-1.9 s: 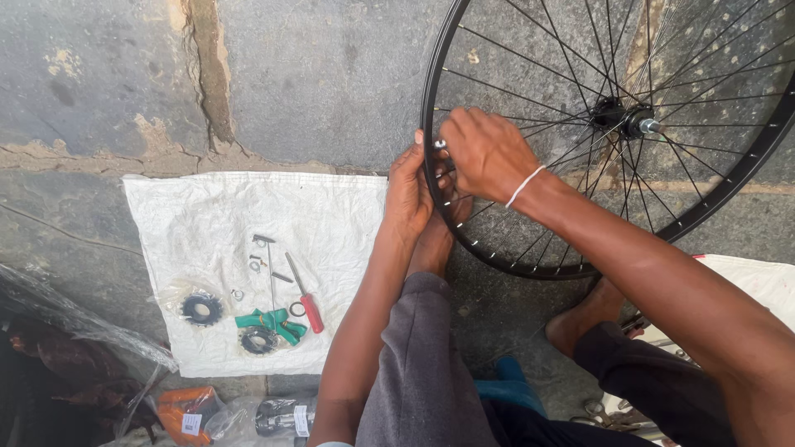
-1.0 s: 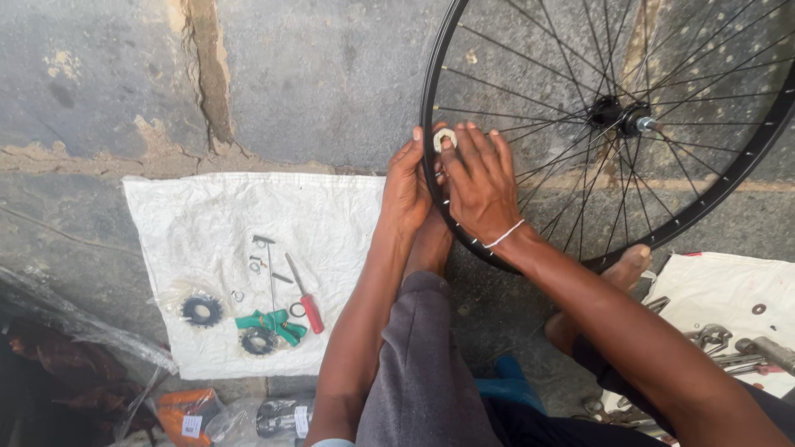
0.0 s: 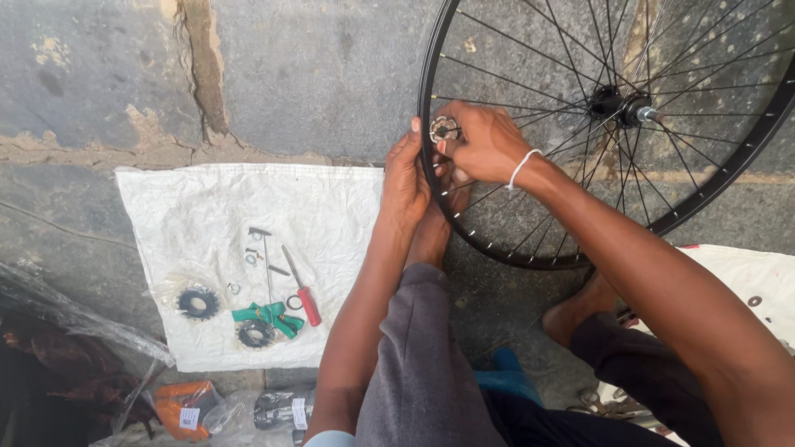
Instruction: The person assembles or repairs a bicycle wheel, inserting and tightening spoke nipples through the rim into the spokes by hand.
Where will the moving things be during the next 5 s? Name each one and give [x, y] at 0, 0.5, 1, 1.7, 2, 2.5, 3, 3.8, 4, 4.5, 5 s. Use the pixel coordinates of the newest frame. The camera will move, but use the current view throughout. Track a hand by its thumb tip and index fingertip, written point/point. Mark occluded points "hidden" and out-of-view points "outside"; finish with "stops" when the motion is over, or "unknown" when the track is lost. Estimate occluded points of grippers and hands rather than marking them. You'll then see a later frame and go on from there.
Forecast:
round metal spoke wrench: [443, 129] [442, 132] [473, 123] [445, 137] stops
right hand: [447, 151]/[447, 131] [446, 156]/[442, 130] [467, 140]/[476, 118] [446, 151]/[450, 141] [443, 153]/[450, 141] [451, 153]/[446, 139] [445, 162]/[445, 138] [447, 152]/[444, 131] [448, 152]/[443, 126] [467, 146]/[452, 122] [441, 154]/[435, 126]

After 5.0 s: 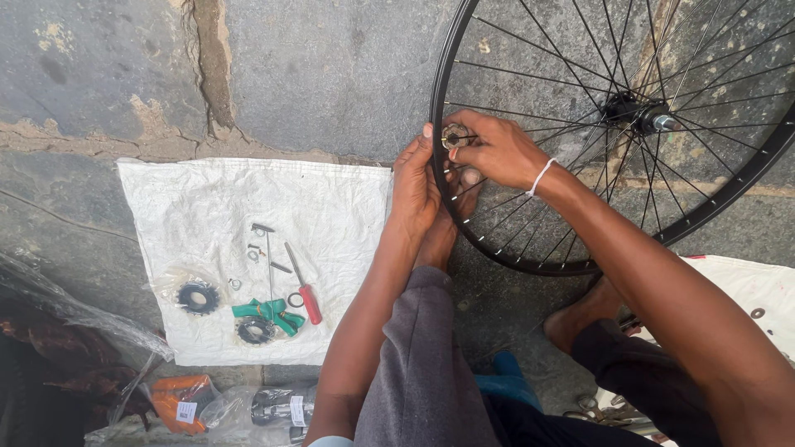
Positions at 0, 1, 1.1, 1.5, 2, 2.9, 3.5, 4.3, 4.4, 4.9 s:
right hand: [449, 155]/[444, 126] [446, 154]/[437, 125] [448, 154]/[443, 135] [466, 156]/[451, 124] [469, 142]/[476, 126] [459, 139]/[465, 127] [460, 135]/[457, 131] [446, 157]/[433, 130] [466, 159]/[458, 139] [474, 140]/[484, 116]

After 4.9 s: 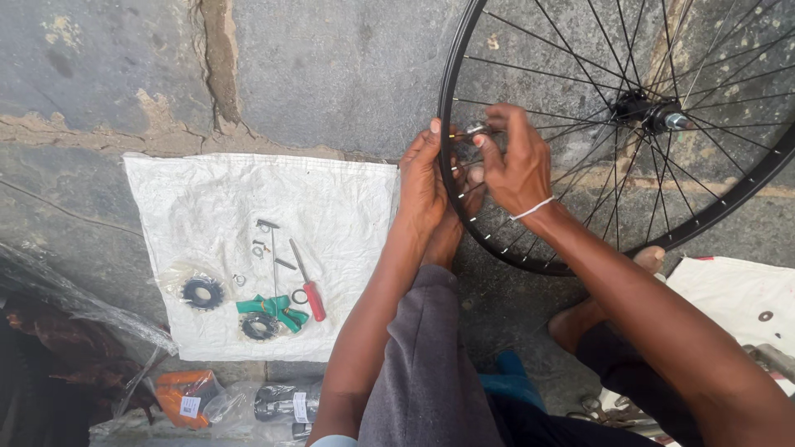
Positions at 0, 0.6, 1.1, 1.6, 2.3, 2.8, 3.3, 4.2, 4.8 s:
round metal spoke wrench: [476, 128] [461, 133] [457, 134] [472, 133] [471, 138] [457, 142] [491, 118] [460, 133] [456, 133]
left hand: [433, 121]/[449, 130] [432, 123]/[448, 128] [432, 124]/[445, 130] [431, 122]/[449, 128] [433, 130]/[451, 139] [433, 126]/[450, 136] [434, 88]/[448, 110] [431, 125]/[455, 128] [432, 125]/[459, 122]
right hand: [481, 138]/[492, 113] [451, 155]/[443, 121] [463, 140]/[456, 125] [479, 139]/[471, 126] [472, 163]/[473, 129] [460, 142]/[463, 128] [485, 132]/[502, 112] [466, 155]/[473, 143] [466, 148]/[468, 133]

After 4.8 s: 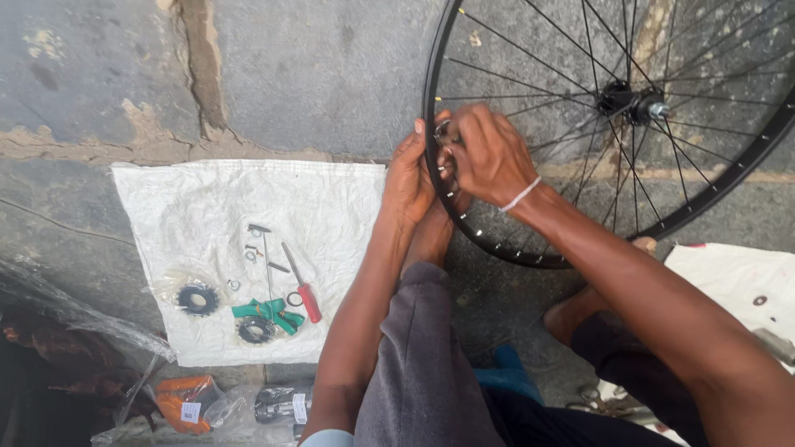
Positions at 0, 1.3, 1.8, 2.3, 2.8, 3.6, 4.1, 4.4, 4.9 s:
round metal spoke wrench: [443, 130] [453, 124] [444, 128] [480, 127] [451, 127] [449, 127] [449, 128] [455, 138] [446, 138]
left hand: [419, 123]/[447, 119] [421, 117]/[439, 124] [417, 121]/[437, 131] [417, 112]/[431, 129] [419, 120]/[435, 125] [420, 118]/[433, 127] [418, 121]/[430, 130] [415, 111]/[425, 116] [416, 127]/[438, 133]
right hand: [454, 146]/[455, 130] [447, 139]/[444, 103] [459, 134]/[459, 129] [471, 138]/[484, 125] [447, 148]/[445, 115] [455, 145]/[453, 122] [467, 141]/[452, 112] [455, 150]/[457, 133] [451, 163]/[445, 127]

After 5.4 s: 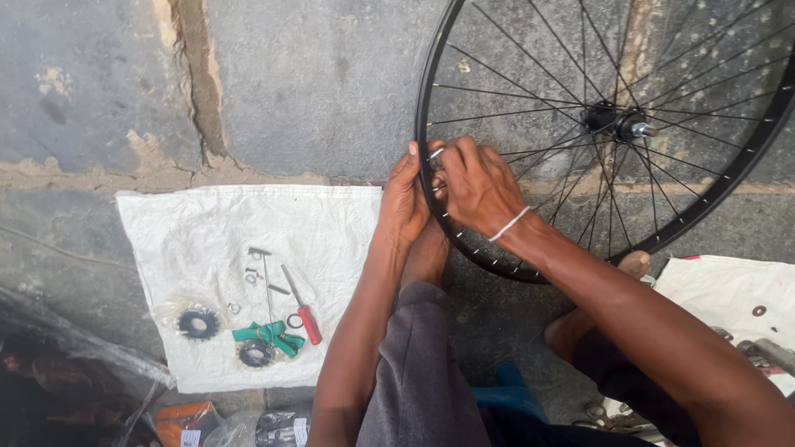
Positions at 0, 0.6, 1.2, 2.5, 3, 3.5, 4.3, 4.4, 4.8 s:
round metal spoke wrench: [436, 153] [441, 157] [466, 150] [441, 153] [441, 154] [440, 153] [442, 148] [437, 152] [453, 151]
right hand: [447, 176]/[444, 157] [438, 178]/[436, 156] [464, 167]/[467, 140] [440, 171]/[444, 151] [440, 177]/[434, 145] [435, 172]/[443, 159] [448, 164]/[442, 138] [448, 152]/[450, 145] [454, 154]/[456, 137]

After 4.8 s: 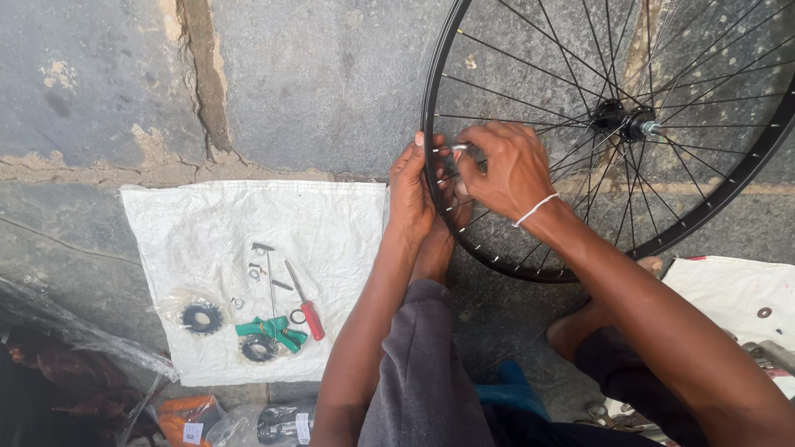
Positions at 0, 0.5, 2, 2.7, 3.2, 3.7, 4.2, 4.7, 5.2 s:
round metal spoke wrench: [458, 148] [442, 157] [458, 140] [451, 156] [449, 156] [447, 155] [445, 155] [480, 139] [450, 147]
left hand: [417, 138]/[439, 141] [417, 141]/[438, 154] [399, 118]/[435, 131] [421, 146]/[442, 156] [421, 147]/[440, 154] [419, 144]/[438, 152] [403, 129]/[440, 145] [417, 127]/[432, 150] [418, 139]/[438, 147]
right hand: [459, 151]/[462, 134] [451, 157]/[450, 147] [453, 147]/[461, 143] [454, 172]/[455, 151] [458, 178]/[450, 158] [453, 173]/[453, 149] [442, 175]/[448, 159] [475, 156]/[487, 131] [447, 165]/[444, 141]

